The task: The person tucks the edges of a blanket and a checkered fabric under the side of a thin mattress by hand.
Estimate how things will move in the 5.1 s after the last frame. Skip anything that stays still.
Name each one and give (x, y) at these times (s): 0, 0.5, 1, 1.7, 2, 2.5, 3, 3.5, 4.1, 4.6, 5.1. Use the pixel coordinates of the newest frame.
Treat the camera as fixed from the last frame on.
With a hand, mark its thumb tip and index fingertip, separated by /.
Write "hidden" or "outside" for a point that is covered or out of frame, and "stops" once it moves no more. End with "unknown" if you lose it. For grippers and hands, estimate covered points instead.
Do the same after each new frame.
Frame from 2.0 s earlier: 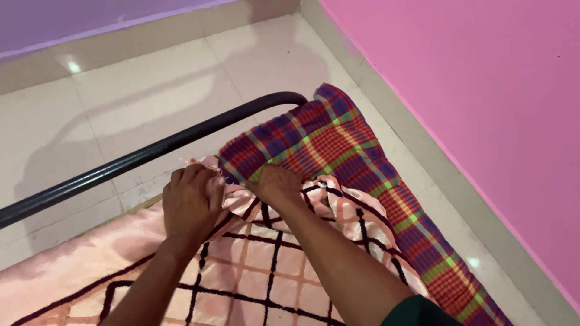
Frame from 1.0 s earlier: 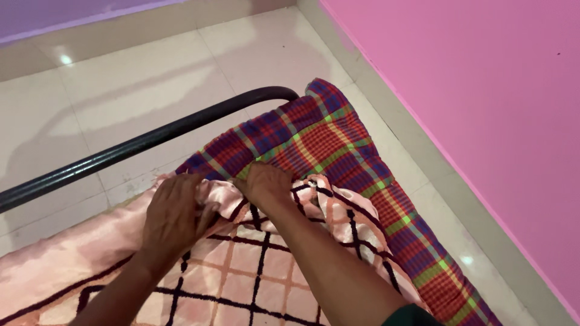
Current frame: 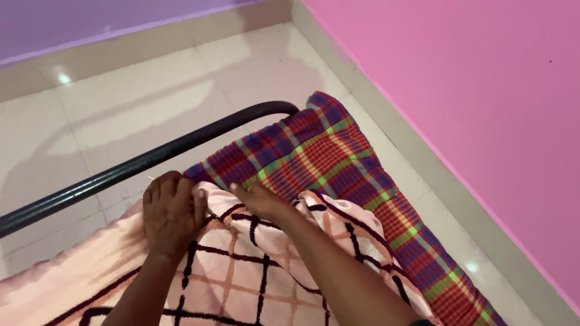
pink blanket with dark lattice pattern: (240, 270) (242, 271) (235, 274) (230, 272) (233, 271) (223, 275) (210, 283) (201, 288) (173, 295) (179, 292) (180, 292)
red and purple checkered thin mattress: (344, 172) (346, 171) (345, 172) (342, 171) (341, 169) (340, 167) (330, 168) (325, 169) (320, 168) stops
left hand: (202, 191)/(191, 186) (200, 190)/(188, 185) (199, 189)/(187, 185) (199, 189)/(187, 185) (199, 190)/(187, 183) (198, 191)/(187, 181) (200, 188)/(189, 181) (200, 192)/(189, 188) (184, 200)/(171, 207) (154, 180)/(154, 189) (148, 192)/(150, 193)
right hand: (230, 186)/(248, 202) (228, 187)/(246, 207) (230, 186)/(248, 205) (232, 181)/(241, 197) (230, 180)/(237, 195) (230, 180)/(242, 200) (228, 191)/(234, 190) (224, 199)/(211, 161) (213, 208)/(208, 159) (196, 206)/(209, 157) (207, 205)/(210, 158)

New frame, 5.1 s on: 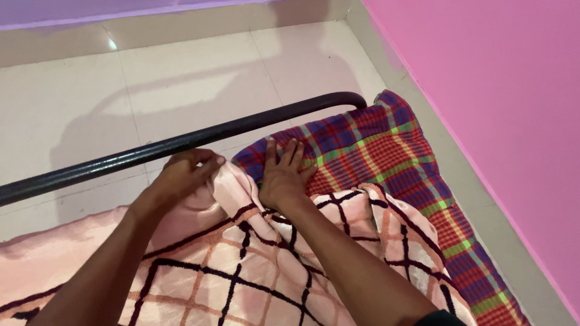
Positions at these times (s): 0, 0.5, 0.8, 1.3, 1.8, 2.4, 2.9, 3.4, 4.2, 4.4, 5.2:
pink blanket with dark lattice pattern: (236, 260) (235, 261) (232, 265) (236, 265) (233, 271) (228, 272) (226, 273) (220, 272) (217, 276) (216, 277) (208, 286)
left hand: (223, 160)/(218, 162) (219, 164)/(198, 173) (212, 187)/(208, 175) (208, 184)/(201, 171) (210, 180)/(187, 166) (193, 177)/(191, 176) (217, 186)/(206, 189) (178, 174)/(180, 179) (157, 180)/(153, 179) (176, 203)/(165, 187) (143, 189)/(144, 176)
right hand: (268, 183)/(277, 139) (262, 181)/(276, 139) (258, 183)/(275, 138) (267, 180)/(276, 141) (215, 198)/(228, 176) (213, 198)/(225, 209) (218, 197)/(228, 205) (218, 201)/(223, 206) (219, 198)/(225, 205) (217, 192)/(223, 204) (189, 208)/(193, 197)

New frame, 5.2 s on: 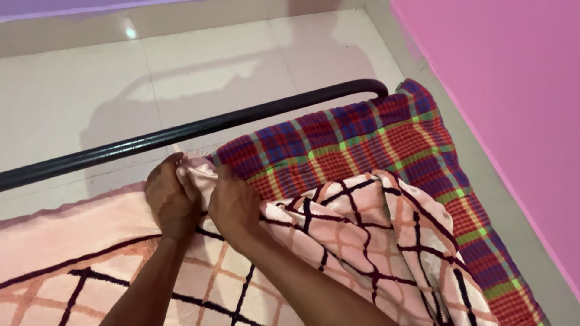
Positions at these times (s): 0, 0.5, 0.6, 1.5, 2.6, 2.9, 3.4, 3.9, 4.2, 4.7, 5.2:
pink blanket with dark lattice pattern: (236, 258) (235, 256) (233, 258) (219, 257) (229, 258) (233, 258) (235, 258) (229, 260) (227, 258) stops
red and purple checkered thin mattress: (406, 149) (404, 151) (401, 151) (398, 150) (398, 148) (399, 147) (400, 147) (397, 147) stops
left hand: (181, 166)/(181, 155) (197, 173)/(196, 168) (197, 174)/(192, 167) (197, 173)/(190, 167) (199, 170)/(193, 165) (199, 172)/(192, 163) (201, 171)/(194, 165) (185, 163)/(183, 163) (193, 168)/(194, 158) (184, 150)/(179, 170) (158, 166)/(168, 165)
right hand: (218, 187)/(221, 177) (202, 179)/(213, 191) (203, 178)/(212, 186) (217, 164)/(233, 183) (220, 159)/(229, 175) (218, 160)/(228, 177) (214, 164)/(226, 183) (205, 163)/(227, 183) (202, 164)/(223, 183) (200, 163)/(217, 179) (202, 166)/(226, 185)

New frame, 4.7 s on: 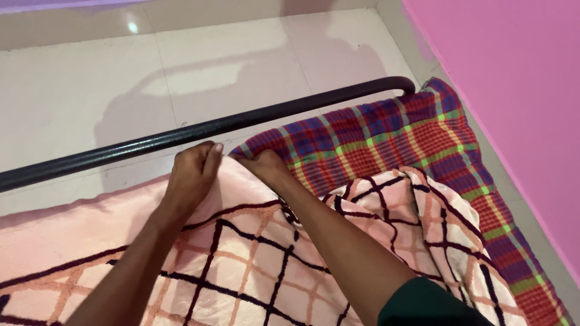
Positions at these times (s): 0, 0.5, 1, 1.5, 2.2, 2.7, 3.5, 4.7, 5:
pink blanket with dark lattice pattern: (258, 249) (258, 250) (259, 251) (253, 253) (255, 254) (244, 257) (235, 270) (234, 273) (229, 275)
red and purple checkered thin mattress: (428, 143) (427, 146) (426, 145) (424, 144) (424, 144) (420, 144) (413, 148) stops
left hand: (221, 144)/(214, 164) (196, 159)/(203, 160) (192, 159)/(183, 178) (192, 166)/(181, 175) (182, 179)/(180, 177) (177, 186)/(174, 173) (173, 185)/(166, 172) (181, 174)/(178, 181) (185, 183)/(153, 180)
right hand: (232, 158)/(245, 175) (232, 161)/(253, 180) (232, 160)/(247, 177) (231, 159)/(246, 178) (231, 158)/(250, 175) (232, 158)/(254, 178) (190, 195)/(201, 173) (181, 218)/(193, 217) (176, 224)/(196, 220)

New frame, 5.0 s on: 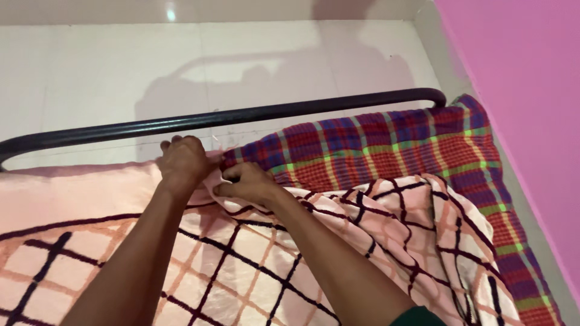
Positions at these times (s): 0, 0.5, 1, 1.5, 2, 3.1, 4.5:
pink blanket with dark lattice pattern: (254, 246) (256, 248) (251, 252) (252, 248) (254, 244) (239, 248) (242, 246)
red and purple checkered thin mattress: (440, 154) (441, 155) (444, 156) (443, 154) (441, 152) (436, 154) (426, 154)
left hand: (224, 159)/(196, 153) (192, 154)/(182, 157) (187, 171)/(187, 161) (197, 181)/(198, 158) (208, 173)/(199, 158) (199, 168)/(184, 161) (200, 166)/(185, 159)
right hand: (216, 193)/(232, 193) (232, 166)/(226, 173) (201, 176)/(229, 169) (220, 174)/(230, 186) (220, 168)/(228, 180) (218, 156)/(234, 176) (215, 156)/(235, 175)

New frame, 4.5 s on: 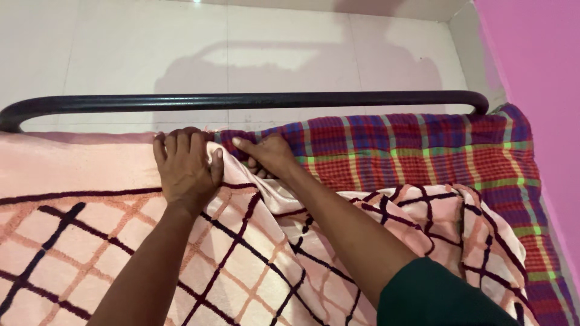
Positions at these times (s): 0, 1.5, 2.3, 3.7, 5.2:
pink blanket with dark lattice pattern: (254, 237) (225, 245) (222, 243) (227, 246) (202, 248)
red and purple checkered thin mattress: (462, 163) (426, 159) (422, 156) (429, 157) (412, 162)
left hand: (218, 149)/(204, 140) (206, 162)/(205, 143) (184, 119)/(180, 122) (181, 148)/(169, 143) (172, 170)/(164, 146)

